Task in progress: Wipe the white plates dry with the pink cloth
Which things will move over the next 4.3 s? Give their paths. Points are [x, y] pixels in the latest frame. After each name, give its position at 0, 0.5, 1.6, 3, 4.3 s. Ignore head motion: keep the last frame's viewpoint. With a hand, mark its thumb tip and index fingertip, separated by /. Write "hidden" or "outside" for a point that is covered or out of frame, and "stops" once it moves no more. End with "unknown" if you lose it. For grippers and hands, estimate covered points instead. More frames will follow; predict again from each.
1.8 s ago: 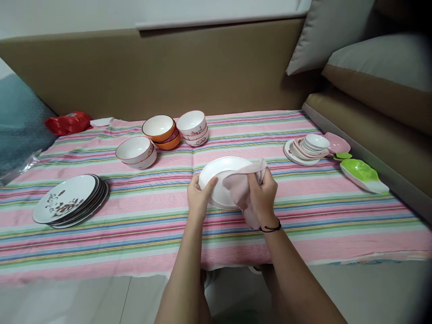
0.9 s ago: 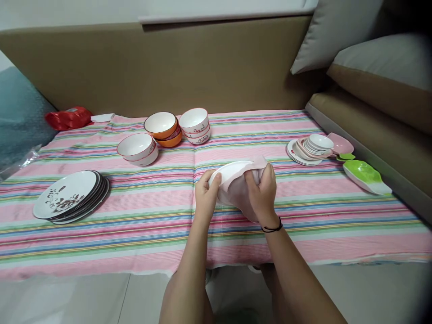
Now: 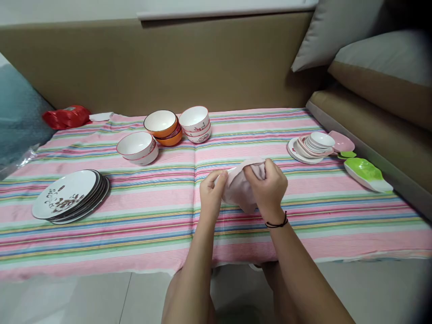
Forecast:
plain white plate: [238, 183] [238, 183] [234, 190] [235, 193] [231, 189]
pink cloth: [244, 184] [249, 185] [232, 184] [235, 201] [229, 195]
left hand: [225, 171]/[230, 180] [207, 165]/[210, 180] [211, 170]/[223, 169] [217, 176]/[227, 177] [209, 175]/[220, 174]
right hand: [247, 165]/[260, 177] [253, 168]/[262, 180] [212, 193]/[210, 171] [230, 178]/[224, 160] [233, 175]/[236, 161]

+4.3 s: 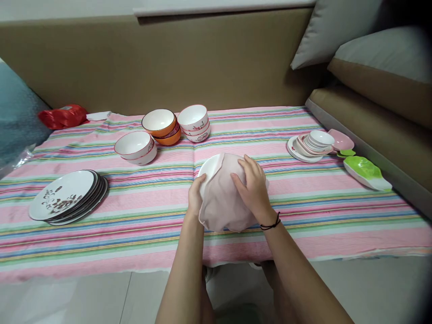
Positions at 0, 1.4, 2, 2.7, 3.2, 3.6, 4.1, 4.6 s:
plain white plate: [230, 188] [234, 200] [236, 196] [235, 205] [235, 210] stops
pink cloth: [228, 194] [238, 201] [239, 201] [242, 203] [244, 200] [241, 206] stops
left hand: [208, 174]/[219, 173] [208, 174]/[223, 176] [215, 174]/[227, 176] [214, 174]/[225, 179] [219, 171]/[221, 164] [228, 175]/[229, 172] [225, 174]/[226, 175] [218, 173]/[218, 176]
right hand: [232, 174]/[235, 160] [244, 171]/[256, 182] [238, 174]/[245, 176] [242, 178]/[246, 182] [243, 179]/[239, 168] [238, 184]/[228, 168] [236, 184]/[232, 171] [235, 185]/[232, 174]

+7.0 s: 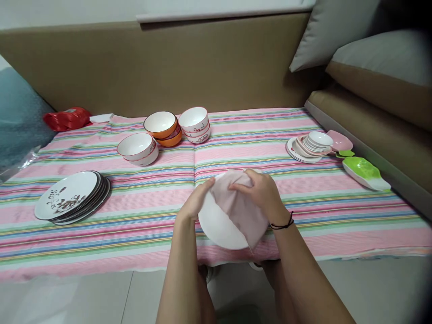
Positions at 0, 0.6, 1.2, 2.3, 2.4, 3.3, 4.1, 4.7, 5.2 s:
plain white plate: [231, 209] [228, 200] [228, 181] [230, 181] [226, 177] [233, 206] [212, 170] [231, 209] [222, 180]
pink cloth: [242, 203] [242, 198] [243, 191] [245, 190] [240, 189] [249, 204] [233, 187] [246, 205] [243, 191]
left hand: [216, 178]/[226, 186] [205, 174]/[217, 175] [197, 169]/[207, 166] [197, 169]/[210, 165] [192, 171]/[205, 165] [210, 176]/[218, 183] [179, 172]/[191, 162] [212, 177]/[219, 183] [189, 167]/[201, 165]
right hand: [230, 185]/[250, 186] [243, 169]/[258, 183] [251, 169]/[258, 180] [251, 171]/[262, 184] [247, 172]/[256, 183] [248, 179]/[266, 187] [241, 171]/[253, 183] [245, 175]/[263, 186] [249, 169]/[258, 180]

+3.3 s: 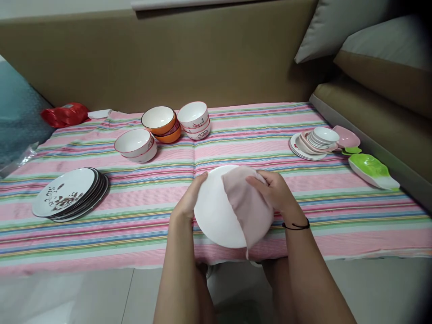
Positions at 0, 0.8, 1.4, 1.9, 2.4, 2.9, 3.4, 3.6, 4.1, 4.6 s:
plain white plate: [232, 206] [211, 167] [230, 208] [221, 178] [228, 192] [230, 203] [219, 172] [219, 165] [238, 195] [222, 177]
pink cloth: [248, 203] [233, 185] [245, 204] [243, 189] [245, 191] [246, 199] [239, 187] [235, 186] [251, 185] [245, 178]
left hand: [208, 173]/[217, 181] [177, 170]/[188, 159] [210, 175]/[218, 181] [187, 165]/[199, 163] [201, 168]/[211, 173] [211, 174]/[218, 184] [186, 168]/[196, 165] [201, 166]/[205, 164] [212, 171]/[217, 183] [187, 165]/[200, 175]
right hand: [248, 177]/[266, 186] [241, 168]/[254, 181] [245, 173]/[264, 184] [250, 166]/[258, 178] [252, 166]/[265, 181] [246, 171]/[264, 181] [246, 167]/[254, 182] [238, 171]/[237, 172] [249, 175]/[252, 179] [249, 164]/[252, 176]

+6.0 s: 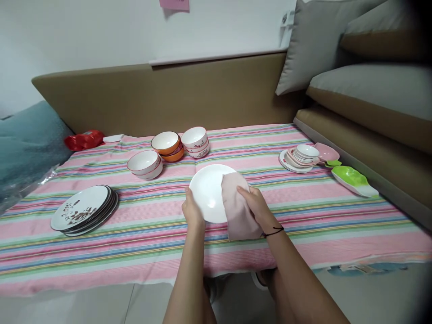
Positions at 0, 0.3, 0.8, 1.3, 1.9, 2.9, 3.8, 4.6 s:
plain white plate: [217, 193] [222, 188] [227, 205] [217, 185] [226, 209] [227, 208] [211, 187] [229, 216]
pink cloth: [238, 207] [241, 205] [244, 200] [235, 195] [240, 197] [243, 200] [229, 196] [236, 210]
left hand: [188, 187]/[199, 192] [199, 185]/[207, 190] [209, 185]/[213, 193] [197, 183]/[202, 187] [210, 188]/[210, 202] [212, 190]/[214, 200] [190, 186]/[196, 189] [214, 190]/[215, 207]

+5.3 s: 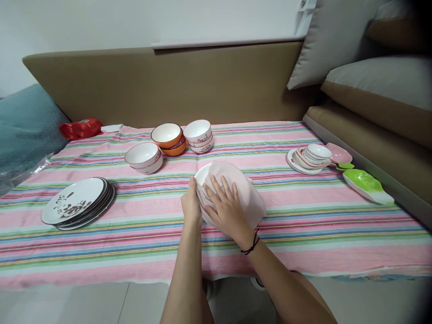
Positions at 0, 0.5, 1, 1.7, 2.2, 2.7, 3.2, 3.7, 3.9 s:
plain white plate: [223, 194] [233, 210] [231, 205] [218, 188] [229, 198] [237, 241] [215, 179] [236, 209] [235, 208]
pink cloth: [236, 191] [237, 205] [236, 201] [238, 189] [252, 194] [247, 211] [236, 192] [252, 199] [249, 198]
left hand: [195, 177]/[203, 183] [214, 182]/[218, 194] [205, 178]/[212, 192] [200, 180]/[202, 184] [213, 185]/[216, 187] [228, 201]/[226, 216] [194, 177]/[201, 177] [217, 188]/[222, 192] [216, 186]/[223, 197]
right hand: [206, 206]/[204, 185] [220, 191]/[227, 170] [220, 191]/[222, 172] [237, 180]/[238, 190] [252, 176]/[254, 186] [233, 200]/[240, 207] [237, 185]/[236, 183] [248, 183]/[252, 189] [246, 182]/[252, 188]

